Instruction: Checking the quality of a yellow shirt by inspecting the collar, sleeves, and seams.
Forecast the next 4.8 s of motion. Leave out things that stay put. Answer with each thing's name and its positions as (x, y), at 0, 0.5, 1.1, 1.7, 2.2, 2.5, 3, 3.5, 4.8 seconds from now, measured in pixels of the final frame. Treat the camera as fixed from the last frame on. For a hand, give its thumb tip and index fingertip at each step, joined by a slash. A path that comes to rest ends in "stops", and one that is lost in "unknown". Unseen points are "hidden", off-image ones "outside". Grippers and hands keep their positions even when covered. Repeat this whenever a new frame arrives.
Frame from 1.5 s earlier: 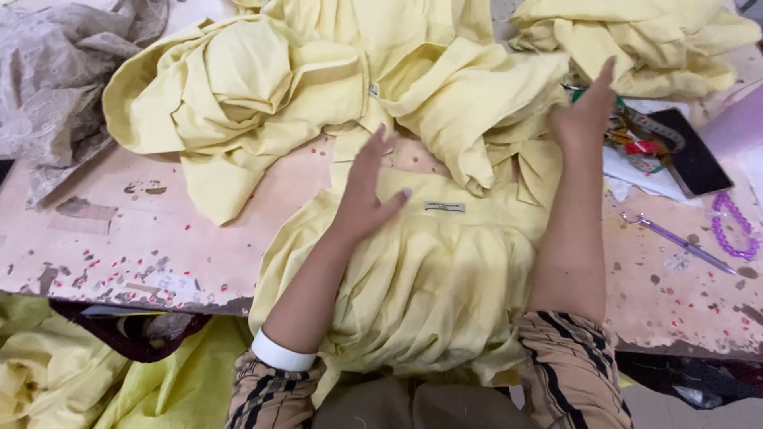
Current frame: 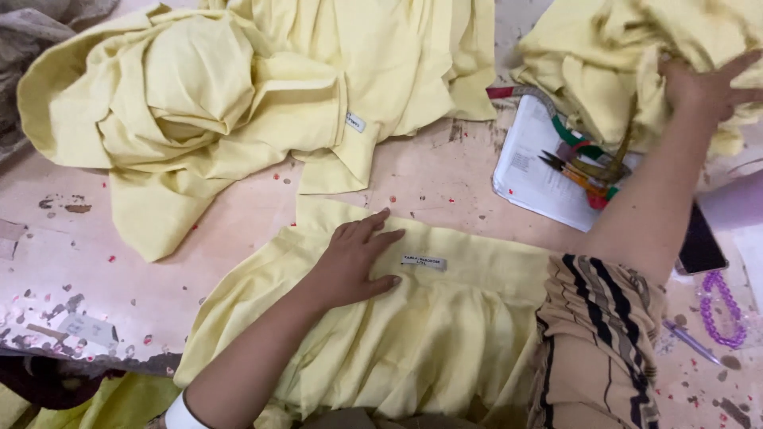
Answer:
yellow collared shirt with label: (393, 322) (412, 340) outside outside outside outside outside (402, 428) outside
crumpled yellow shirt: (638, 66) (679, 112) hidden hidden hidden hidden hidden hidden hidden
purple pen: (691, 343) (691, 343) (679, 342) (575, 277) (591, 274) stops
left hand: (396, 285)/(402, 235) (404, 284)/(407, 234) (380, 390)/(386, 328) (373, 401)/(379, 336) (375, 401)/(379, 335) (303, 359)/(295, 314) (240, 342)/(225, 344) (234, 333)/(220, 329) (201, 376)/(215, 388)
right hand: (672, 59)/outside (551, 228)/(567, 194) (664, 348)/(685, 326) (572, 320)/(562, 301) (543, 393)/(561, 388) (554, 381)/(562, 380) (561, 389)/(566, 381) (566, 376)/(569, 371) (581, 403)/(577, 404)

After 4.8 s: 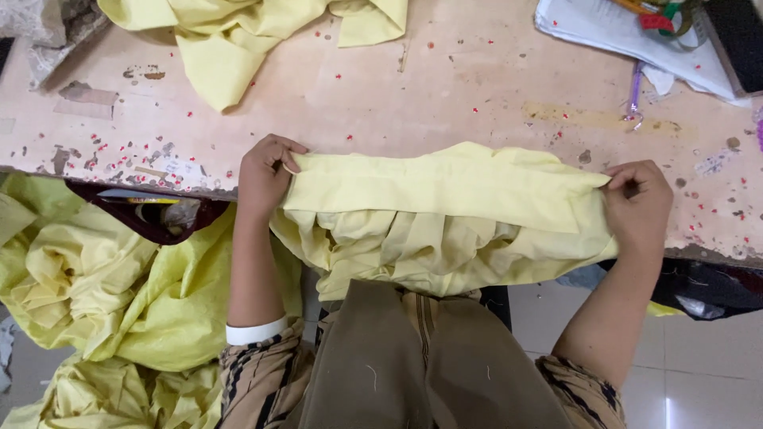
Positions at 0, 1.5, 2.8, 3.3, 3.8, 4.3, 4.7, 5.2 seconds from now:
yellow collared shirt with label: (447, 214) (441, 211) (434, 214) (187, 196) (398, 220) (397, 231) (399, 256) (387, 258)
left hand: (279, 173)/(292, 174) (267, 167)/(262, 172) (338, 167)/(334, 187) (73, 136)/(87, 121) (366, 167)/(365, 173) (385, 153)/(388, 157) (407, 210)/(415, 197) (408, 237)/(411, 232)
right hand: (616, 191)/(612, 187) (614, 176)/(618, 177) (542, 158)/(552, 139) (335, 317)/(315, 289) (474, 173)/(498, 148) (449, 214)/(467, 160) (452, 220)/(442, 128) (473, 175)/(473, 170)

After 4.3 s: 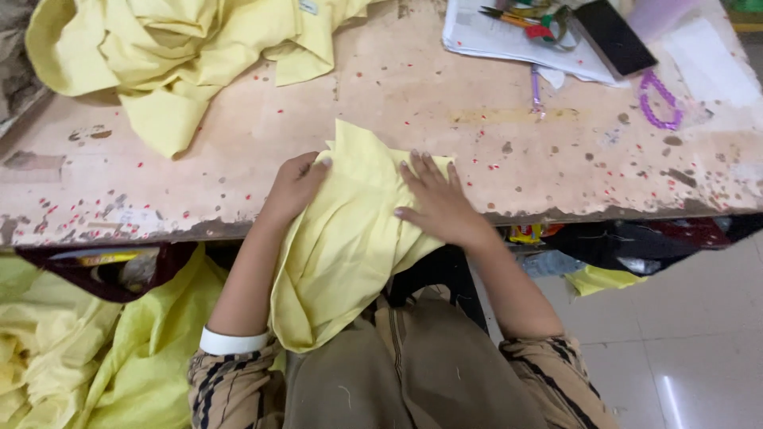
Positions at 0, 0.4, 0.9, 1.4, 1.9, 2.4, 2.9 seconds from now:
yellow collared shirt with label: (352, 232) (355, 251) (345, 256) (365, 236) (372, 185) (395, 184) (412, 185)
left hand: (328, 162)/(333, 167) (351, 205)/(358, 193) (359, 231)/(361, 227) (356, 172)/(346, 150) (150, 166)/(136, 138) (277, 148)/(241, 117) (341, 213)/(320, 210)
right hand: (396, 208)/(403, 159) (399, 212)/(374, 133) (408, 169)/(408, 165) (375, 160)/(360, 132) (552, 50)/(555, 44) (547, 84)/(559, 75) (555, 85)/(568, 76)

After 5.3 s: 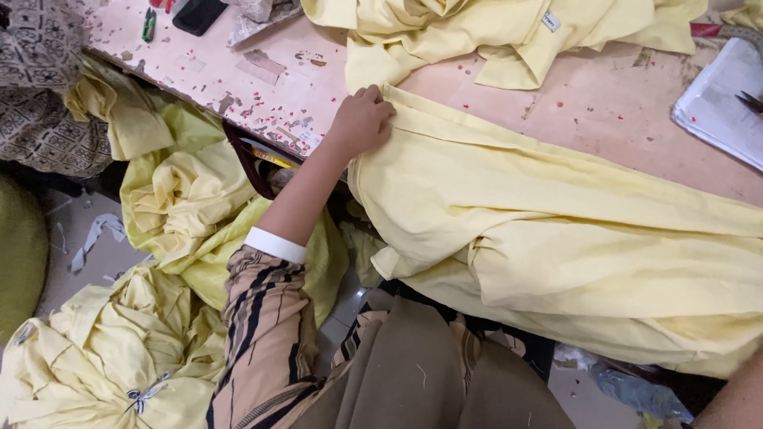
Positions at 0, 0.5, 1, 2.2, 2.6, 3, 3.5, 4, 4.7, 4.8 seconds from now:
yellow collared shirt with label: (548, 238) (554, 230) (566, 222) (546, 249) (554, 172) (589, 228) (603, 244) (600, 237) (569, 229) (561, 230)
left hand: (384, 126)/(389, 115) (388, 94)/(394, 89) (385, 67)/(383, 59) (371, 102)/(367, 113) outside (513, 172)/(527, 133) (500, 229)/(493, 214) (502, 213)/(499, 203) (388, 141)/(388, 129) (392, 142)/(394, 127)

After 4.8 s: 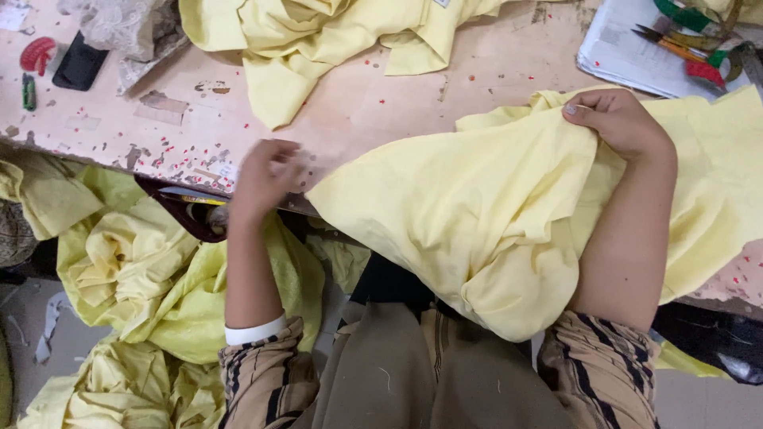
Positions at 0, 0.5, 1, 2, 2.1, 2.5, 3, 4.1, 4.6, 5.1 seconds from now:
yellow collared shirt with label: (501, 209) (509, 197) (509, 202) (394, 199) (374, 160) (424, 172) (399, 194) (380, 195) (380, 193) (383, 185)
left hand: (304, 166)/(303, 149) (335, 208)/(335, 217) (293, 247)/(293, 231) (248, 24)/(252, 2) (149, 57)/(141, 25) (303, 70)/(289, 41) (448, 152)/(452, 124) (433, 170)/(429, 174) (447, 191)/(449, 163) (442, 173)/(447, 169)
right hand: (565, 110)/(559, 115) (615, 86)/(610, 84) (732, 49)/(731, 25) (470, 212)/(475, 199) (536, 166)/(539, 163) outside (530, 179)/(558, 132) (511, 177)/(509, 172) (517, 184)/(520, 164) (514, 153)/(490, 152)

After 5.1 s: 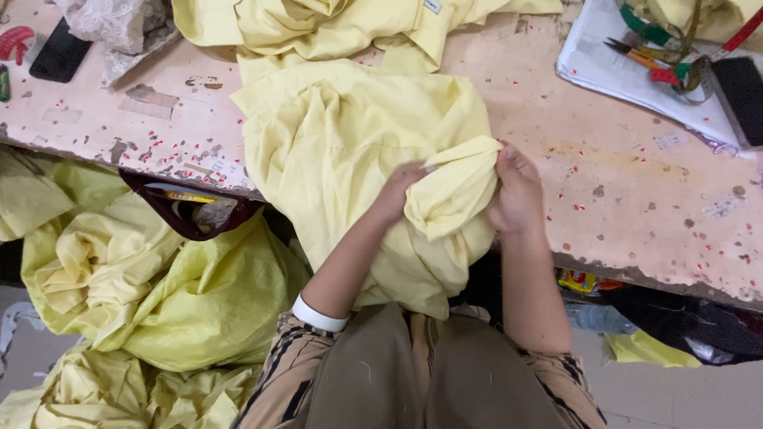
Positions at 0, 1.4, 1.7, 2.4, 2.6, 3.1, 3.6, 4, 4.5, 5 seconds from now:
yellow collared shirt with label: (376, 179) (375, 174) (423, 172) (504, 180) (479, 170) (503, 157) (525, 151) (525, 151) (527, 171) (517, 160)
left hand: (432, 169)/(436, 165) (421, 154)/(434, 150) (376, 192)/(381, 179) (354, 162)/(340, 155) (333, 72)/(319, 60) (447, 178)/(431, 156) (414, 203)/(410, 168) (420, 217)/(420, 179) (415, 200)/(422, 185) (463, 91)/(457, 89)
right hand: (500, 147)/(479, 147) (466, 179)/(457, 171) (680, 123)/(737, 111) (460, 202)/(452, 173) (474, 133)/(491, 100) (503, 110)/(512, 105) (493, 187)/(505, 182) (498, 153)/(489, 154) (491, 154)/(494, 147) (513, 100)/(524, 68)

